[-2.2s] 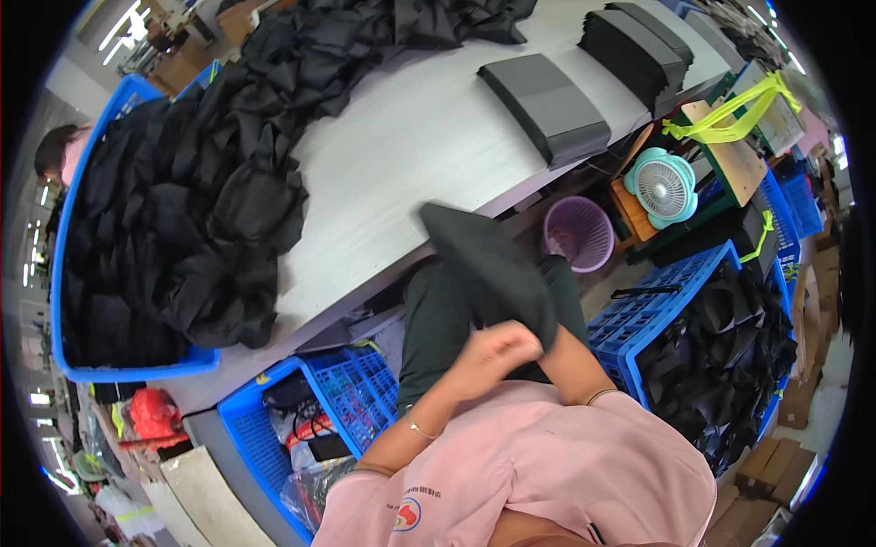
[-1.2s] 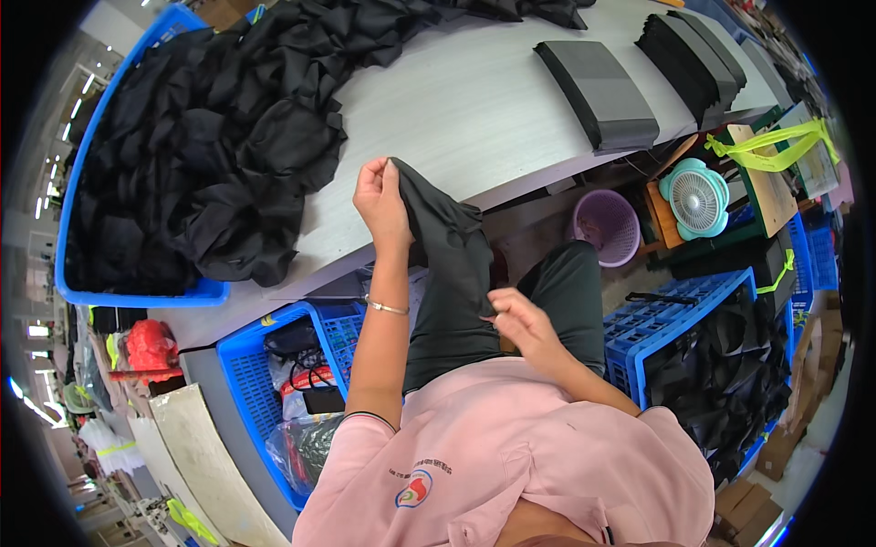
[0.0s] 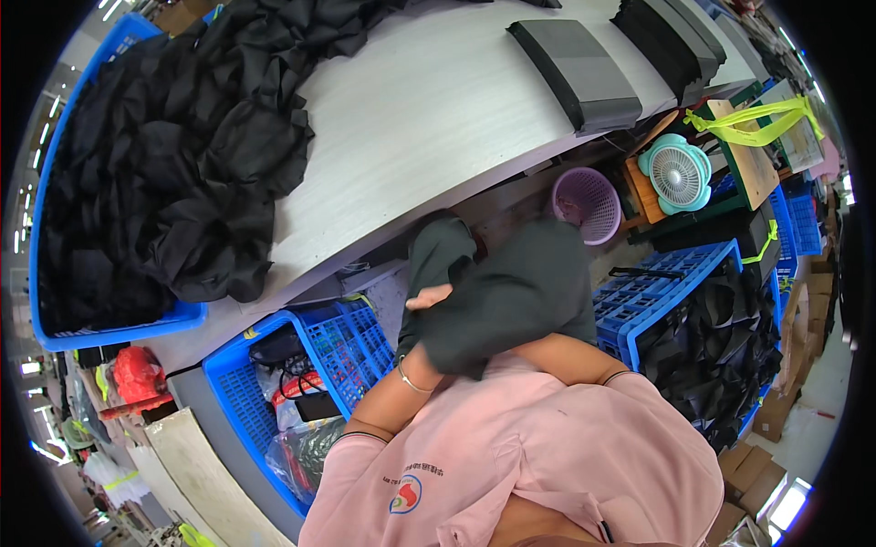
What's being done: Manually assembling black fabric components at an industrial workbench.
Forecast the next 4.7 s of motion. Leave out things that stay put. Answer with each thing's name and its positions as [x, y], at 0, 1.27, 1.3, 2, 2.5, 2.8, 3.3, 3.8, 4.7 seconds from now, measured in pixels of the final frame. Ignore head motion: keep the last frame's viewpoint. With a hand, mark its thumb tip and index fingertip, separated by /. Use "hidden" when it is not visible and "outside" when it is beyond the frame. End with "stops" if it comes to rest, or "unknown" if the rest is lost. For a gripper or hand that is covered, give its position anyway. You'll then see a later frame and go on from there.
black fabric pouch with strap loop: [504, 298] [430, 244] [431, 242] [409, 189] [451, 125] [464, 118] [460, 122] [449, 120] [434, 112]
left hand: [453, 289]/[450, 289] [446, 234]/[458, 203] [438, 241]/[450, 208] [369, 225]/[384, 204] [370, 146]/[378, 138] [409, 121]/[441, 118] [409, 119]/[439, 118] [421, 159]/[406, 144] [421, 169]/[398, 151]
right hand: [442, 290]/[437, 283] [505, 208]/[508, 177] [495, 223]/[506, 182] [499, 144]/[500, 148] [520, 156]/[503, 157] [519, 137]/[487, 135] [494, 147]/[483, 132] [506, 142]/[509, 139] [479, 158]/[485, 154]

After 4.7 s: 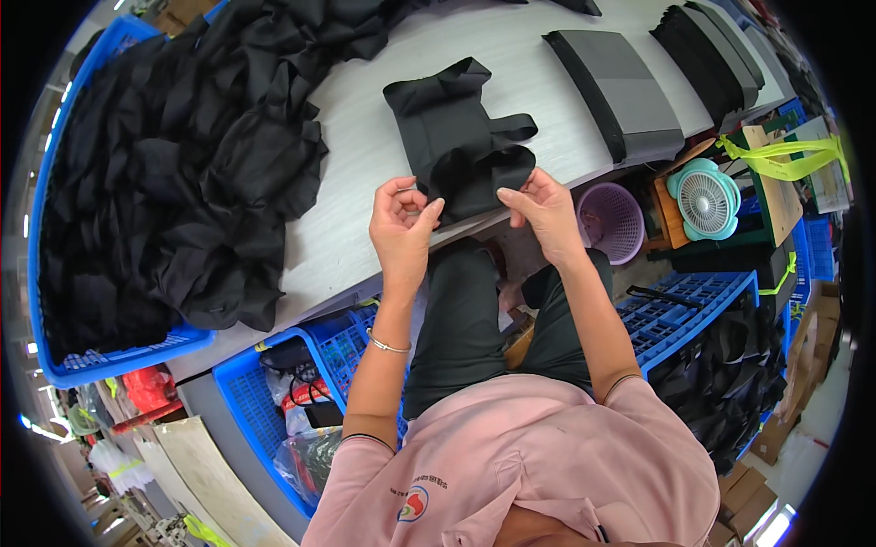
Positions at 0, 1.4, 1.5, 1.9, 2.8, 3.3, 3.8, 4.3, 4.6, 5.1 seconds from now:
black fabric pouch with strap loop: [456, 139] [467, 136] [467, 136] [467, 136] [468, 123] [464, 144] [509, 199] [535, 237] [525, 247] [489, 230]
dark gray flat insert sheet: [623, 90] [596, 122] [562, 173] [528, 282] [523, 239] [489, 233] [512, 298] [533, 300] [528, 303] hidden
left hand: [440, 203]/[415, 181] [542, 255]/[545, 222] [534, 260]/[554, 233] [533, 296]/[560, 269] [428, 182]/[430, 172] [443, 218]/[452, 192] [479, 323]/[482, 280] [504, 309]/[515, 276] [515, 333]/[518, 288] [484, 327]/[465, 286]
right hand: [505, 192]/[510, 186] [606, 211]/[612, 202] [583, 274]/[587, 256] [570, 336]/[560, 337] [550, 268]/[543, 234] [524, 288]/[518, 244] [520, 243]/[520, 217] [547, 255]/[534, 233] [547, 260]/[526, 243] [522, 243]/[502, 227]

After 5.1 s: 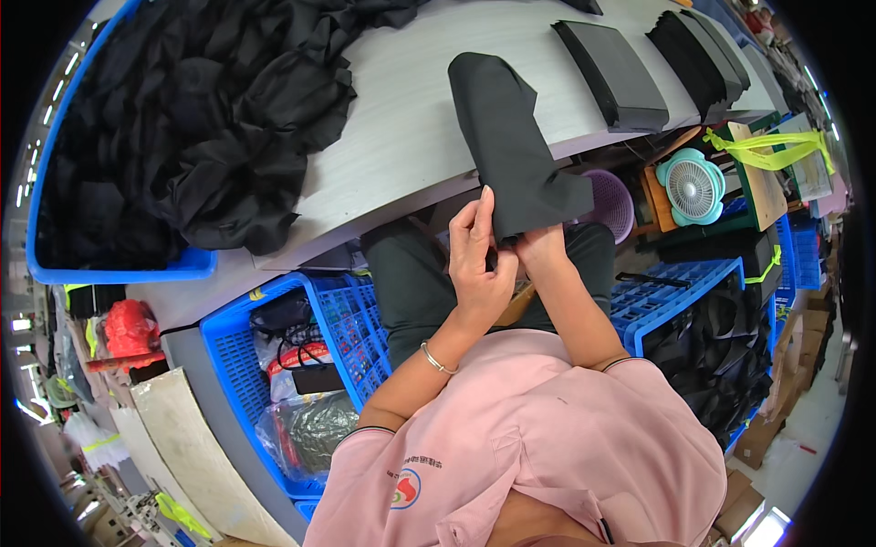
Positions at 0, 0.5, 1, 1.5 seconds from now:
black fabric pouch with strap loop: [509, 148] [447, 113] [510, 99] [519, 110]
left hand: [499, 244]/[488, 190] [420, 211]/[417, 183] [519, 196]/[523, 194] [489, 182]/[483, 178]
right hand: [532, 176]/[513, 166] [474, 175]/[467, 164] [505, 183]/[501, 167] [490, 188]/[487, 182]

